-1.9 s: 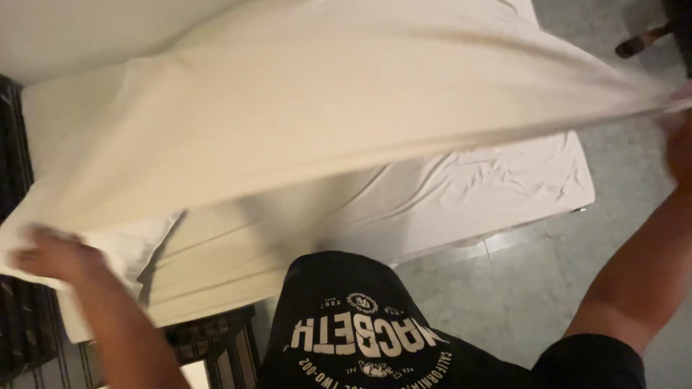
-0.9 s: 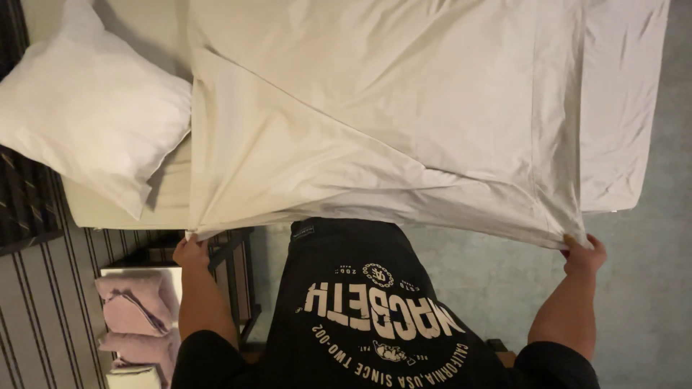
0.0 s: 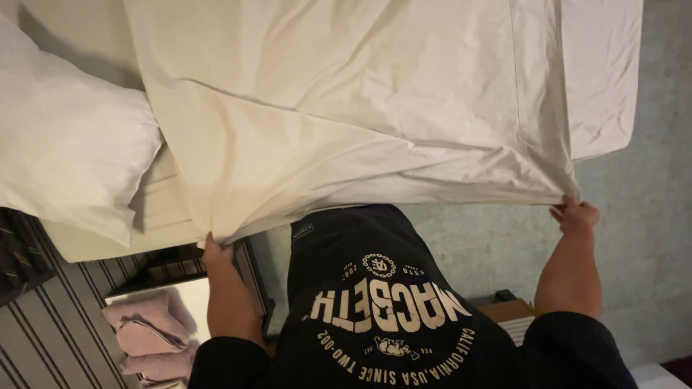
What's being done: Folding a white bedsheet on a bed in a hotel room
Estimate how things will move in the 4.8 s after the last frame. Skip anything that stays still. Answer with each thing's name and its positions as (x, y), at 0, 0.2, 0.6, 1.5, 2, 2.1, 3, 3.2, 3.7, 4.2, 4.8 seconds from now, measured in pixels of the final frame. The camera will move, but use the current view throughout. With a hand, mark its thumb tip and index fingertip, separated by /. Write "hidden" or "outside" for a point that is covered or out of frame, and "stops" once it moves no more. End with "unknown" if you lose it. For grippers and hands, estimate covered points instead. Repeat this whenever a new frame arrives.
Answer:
off-white bedsheet: (362, 97) (350, 96) (337, 81) (338, 71) (377, 104) (370, 110) (405, 99) (398, 91) (391, 81) stops
left hand: (208, 230)/(209, 239) (192, 243)/(177, 239) (123, 168)/(102, 177) (181, 197)/(174, 215) (218, 233)/(213, 237) (228, 239)/(226, 243) (187, 165)/(185, 157) (223, 143)/(203, 140) (241, 149)/(215, 157) (242, 161)/(217, 170) (242, 134)/(218, 147)
right hand: (566, 194)/(571, 201) (582, 178)/(591, 190) (612, 90)/(619, 92) (548, 100)/(538, 98) (613, 118)/(615, 106) (605, 124)/(603, 111) outside/(663, 4) outside (502, 30)/outside (490, 18)/outside outside

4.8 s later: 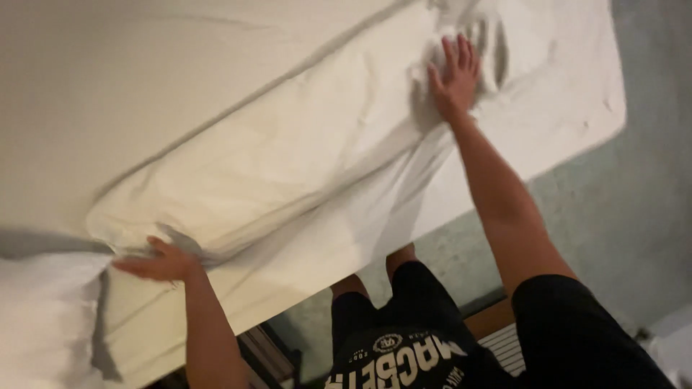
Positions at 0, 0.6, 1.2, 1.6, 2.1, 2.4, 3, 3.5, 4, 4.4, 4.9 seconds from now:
off-white bedsheet: (308, 135) (319, 105) (335, 74) (351, 60) (371, 41) (376, 53) (380, 79) (375, 80) (371, 76) (372, 80) (386, 73)
left hand: (145, 241)/(114, 268) (138, 210)/(120, 224) (154, 192)/(148, 194) (196, 177)/(181, 167) (233, 167)/(227, 158) (245, 142)/(246, 140) (243, 138)/(232, 138) (228, 132)/(206, 138) (204, 134)/(190, 134) (215, 150)/(187, 148) (202, 132)/(187, 132)
right hand: (430, 69)/(445, 44) (327, 156)/(332, 153) (300, 211)/(303, 199) (295, 204)/(291, 198) (281, 178)/(280, 181) (273, 174)/(277, 178) (272, 198)/(272, 194) (284, 190)/(290, 189) (271, 194)/(271, 193) (264, 214)/(270, 210) (250, 213)/(258, 201)

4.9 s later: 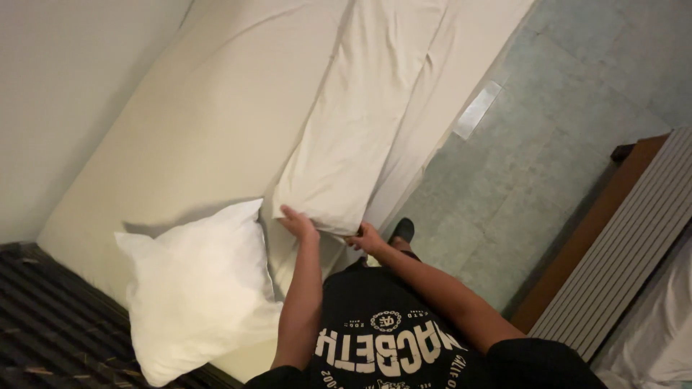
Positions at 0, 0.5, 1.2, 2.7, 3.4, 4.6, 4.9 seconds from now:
off-white bedsheet: (368, 86) (361, 90) (360, 91) (364, 86) (376, 81) (379, 79) (375, 85)
left hand: (282, 204)/(280, 210) (311, 212)/(304, 226) (296, 212)/(300, 214) (274, 196)/(280, 201) (306, 198)/(307, 209) (313, 210)/(308, 221) (296, 199)/(292, 207)
right hand: (345, 239)/(347, 228) (344, 227)/(349, 223) (345, 215)/(348, 218) (342, 221)/(344, 204) (345, 210)/(347, 208) (339, 215)/(347, 215) (346, 211)/(351, 214)

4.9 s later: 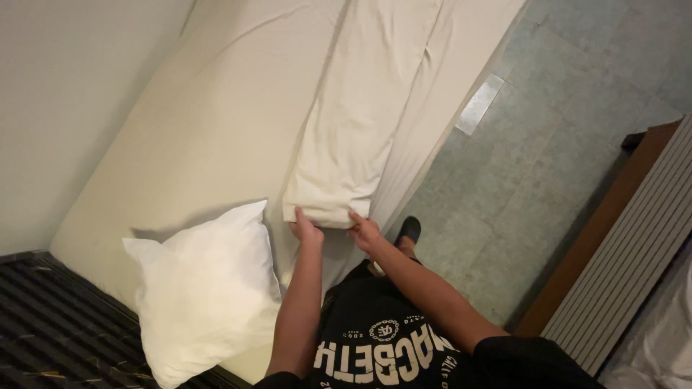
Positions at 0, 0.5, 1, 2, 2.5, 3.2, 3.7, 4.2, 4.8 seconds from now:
off-white bedsheet: (365, 81) (368, 78) (363, 84) (366, 84) (362, 85) (356, 12) stops
white square pillow: (203, 292) (203, 292) (203, 292) (203, 292) (203, 292) (246, 222) (313, 197) (327, 222) (279, 212)
left hand: (296, 200)/(293, 207) (286, 208)/(289, 214) (280, 198)/(290, 198) (303, 207)/(308, 211) (294, 236)/(271, 231) (214, 248)/(212, 247) (236, 212)/(230, 195) (178, 262)/(196, 212) (276, 265)/(255, 267)
right hand: (348, 210)/(353, 212) (356, 208)/(358, 202) (353, 210)/(352, 205) (346, 227)/(349, 228) (347, 231)/(348, 230) (350, 163)/(348, 149) (379, 144)/(379, 140) (332, 52)/outside (318, 145)/(323, 126)

